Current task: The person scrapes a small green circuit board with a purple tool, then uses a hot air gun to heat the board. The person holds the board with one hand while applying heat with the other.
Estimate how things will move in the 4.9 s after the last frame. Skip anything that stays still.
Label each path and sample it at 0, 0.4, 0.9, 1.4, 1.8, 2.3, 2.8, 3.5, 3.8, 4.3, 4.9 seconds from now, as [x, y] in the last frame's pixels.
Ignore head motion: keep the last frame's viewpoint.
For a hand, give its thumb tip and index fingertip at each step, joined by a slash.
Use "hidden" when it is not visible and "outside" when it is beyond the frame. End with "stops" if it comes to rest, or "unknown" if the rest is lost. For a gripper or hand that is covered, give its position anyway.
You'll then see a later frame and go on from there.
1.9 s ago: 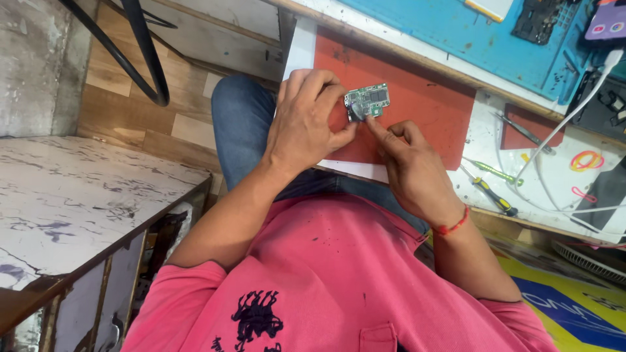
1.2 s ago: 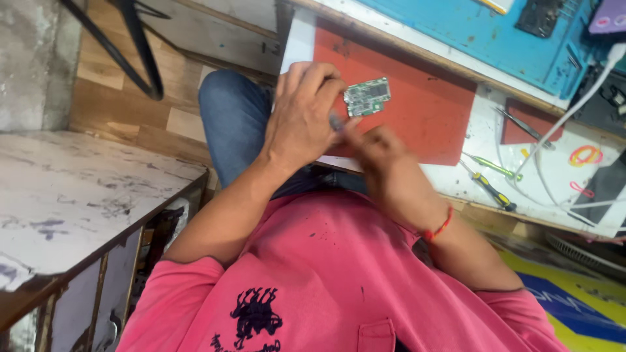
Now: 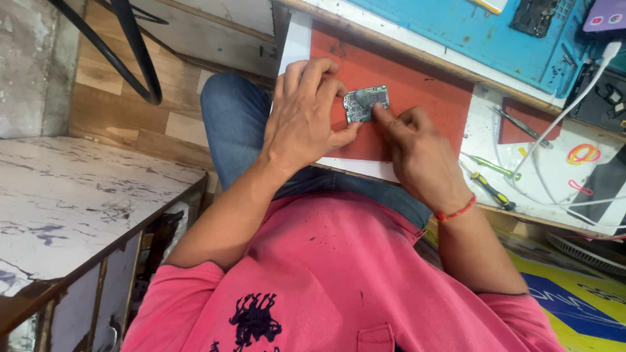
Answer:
small green circuit board: [367, 104] [369, 100] [371, 99] [374, 102] [373, 105] [367, 117] [369, 106] stops
purple toothbrush: [374, 109] [375, 107] [389, 98] [397, 91] [395, 112] [387, 110] [386, 103] [369, 101] [382, 94] [382, 101] [362, 122]
left hand: [355, 124]/[341, 92] [356, 123]/[343, 94] [358, 121]/[345, 91] [359, 122]/[349, 93] [362, 121]/[350, 89] [359, 130]/[349, 93] [352, 127]/[341, 97] [353, 127]/[341, 91] [354, 134]/[342, 94] [354, 128]/[344, 93] [353, 126]/[346, 79]
right hand: [394, 138]/[378, 112] [403, 142]/[381, 113] [412, 137]/[393, 103] [417, 135]/[403, 99] [414, 133]/[395, 95] [408, 136]/[388, 105] [406, 140]/[389, 108] [395, 139]/[376, 108] [399, 134]/[385, 100] [401, 145]/[383, 107] [384, 146]/[361, 111]

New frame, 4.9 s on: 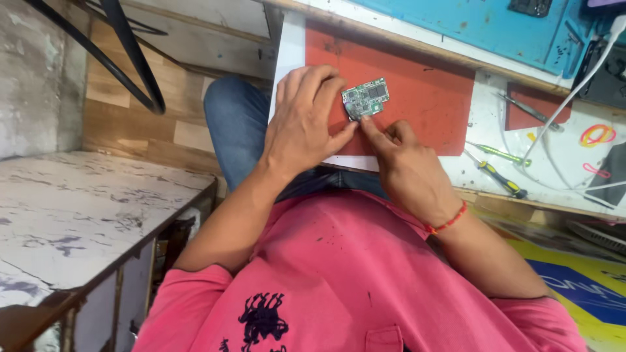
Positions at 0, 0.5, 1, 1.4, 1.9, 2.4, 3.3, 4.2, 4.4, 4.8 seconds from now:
purple toothbrush: [361, 116] [361, 114] [375, 103] [364, 117] [373, 113] [377, 115] [381, 89] [364, 114] [359, 115] [373, 93]
left hand: [352, 121]/[342, 73] [356, 119]/[348, 78] [348, 119]/[340, 91] [352, 125]/[342, 94] [354, 127]/[339, 97] [355, 127]/[338, 98] [357, 129]/[343, 98] [357, 123]/[336, 94] [348, 126]/[330, 105] [345, 129]/[323, 105]
right hand: [384, 139]/[359, 105] [395, 137]/[366, 103] [407, 141]/[381, 106] [393, 145]/[370, 112] [398, 139]/[375, 105] [400, 141]/[379, 107] [406, 129]/[384, 96] [394, 135]/[372, 115] [390, 135]/[367, 112] [405, 125]/[378, 99]

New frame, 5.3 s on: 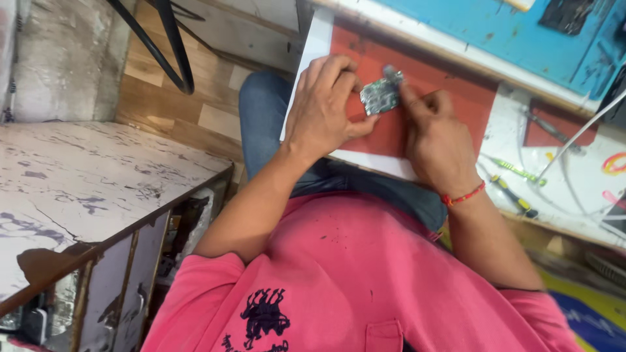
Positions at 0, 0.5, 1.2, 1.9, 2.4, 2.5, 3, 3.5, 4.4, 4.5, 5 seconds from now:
purple toothbrush: [399, 82] [407, 80] [399, 85] [389, 96] [380, 109] [390, 98] [374, 108] [371, 102] [366, 99] [365, 103] [388, 85]
left hand: [371, 118]/[356, 91] [374, 116]/[363, 78] [369, 118]/[359, 80] [362, 114]/[350, 89] [362, 112]/[346, 84] [361, 113]/[347, 87] [363, 112]/[349, 80] [363, 113]/[348, 88] [362, 113]/[351, 84] stops
right hand: [416, 122]/[403, 89] [417, 123]/[408, 86] [414, 122]/[400, 88] [405, 124]/[392, 94] [395, 132]/[384, 107] [403, 125]/[390, 97] [401, 137]/[379, 104] [396, 130]/[375, 99] [386, 135]/[370, 102] [391, 135]/[371, 100] [402, 122]/[391, 90]

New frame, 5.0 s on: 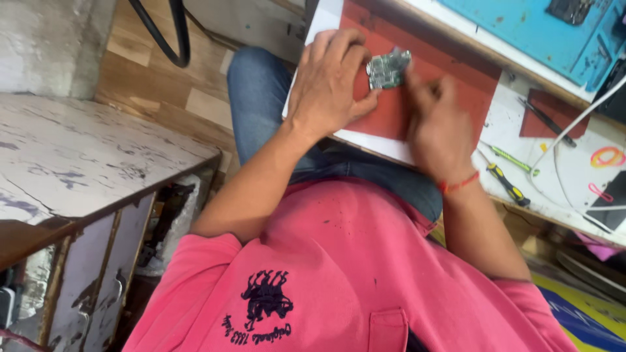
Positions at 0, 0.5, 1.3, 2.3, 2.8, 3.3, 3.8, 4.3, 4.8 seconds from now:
small green circuit board: [388, 69] [382, 100] [386, 87] [379, 77] [382, 75] [383, 72] [380, 72] [384, 77] [388, 79]
purple toothbrush: [404, 66] [397, 91] [411, 75] [393, 65] [402, 63] [377, 68] [396, 64] [393, 80] [377, 94]
left hand: [373, 96]/[365, 60] [373, 117]/[366, 75] [372, 109]/[363, 72] [370, 103]/[361, 63] [369, 101]/[363, 70] [368, 104]/[364, 59] [370, 102]/[365, 65] stops
right hand: [415, 106]/[406, 71] [403, 126]/[395, 89] [413, 117]/[405, 81] [409, 108]/[392, 74] [413, 112]/[399, 76] [400, 117]/[382, 84] [410, 119]/[396, 83] [409, 117]/[395, 77] [406, 121]/[389, 82]

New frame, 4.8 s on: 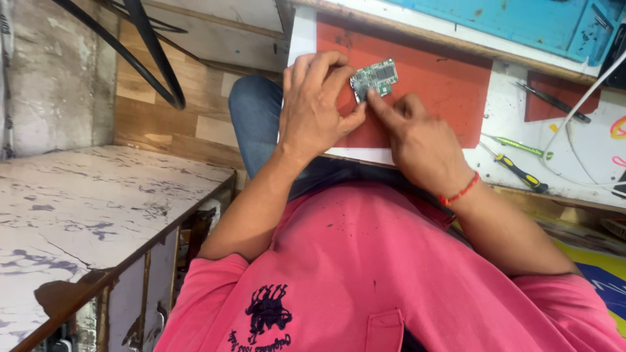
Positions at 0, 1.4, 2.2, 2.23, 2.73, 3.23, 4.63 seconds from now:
purple toothbrush: [367, 96] [373, 73] [359, 105] [362, 102] [447, 102] [462, 102] [481, 101]
right hand: [402, 117]/[377, 81] [393, 112]/[374, 80] [397, 128]/[373, 94] [398, 126]/[376, 92] [454, 118]/[454, 97] [451, 112]/[497, 70] [400, 98]/[395, 63]

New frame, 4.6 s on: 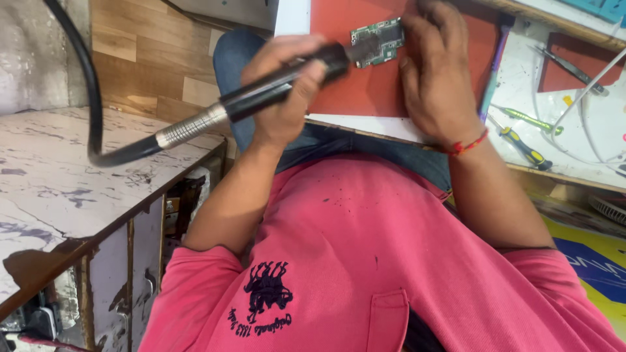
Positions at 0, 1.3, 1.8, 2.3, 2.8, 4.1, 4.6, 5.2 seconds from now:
black hot air gun: [279, 86] [292, 90] [289, 90] [292, 88] [280, 80] [277, 76] [277, 75] [292, 83]
left hand: [323, 74]/[317, 50] [330, 70]/[322, 52] [328, 70]/[322, 56] [334, 75]/[330, 60] [326, 63]/[318, 49] [321, 62]/[314, 45] [320, 58]/[312, 41] [329, 61]/[319, 46]
right hand: [412, 67]/[410, 27] [403, 60]/[409, 25] [402, 61]/[408, 28] [404, 60]/[405, 26] [403, 61]/[406, 28] [407, 56]/[406, 26] [408, 55]/[406, 22] [410, 50]/[404, 13]

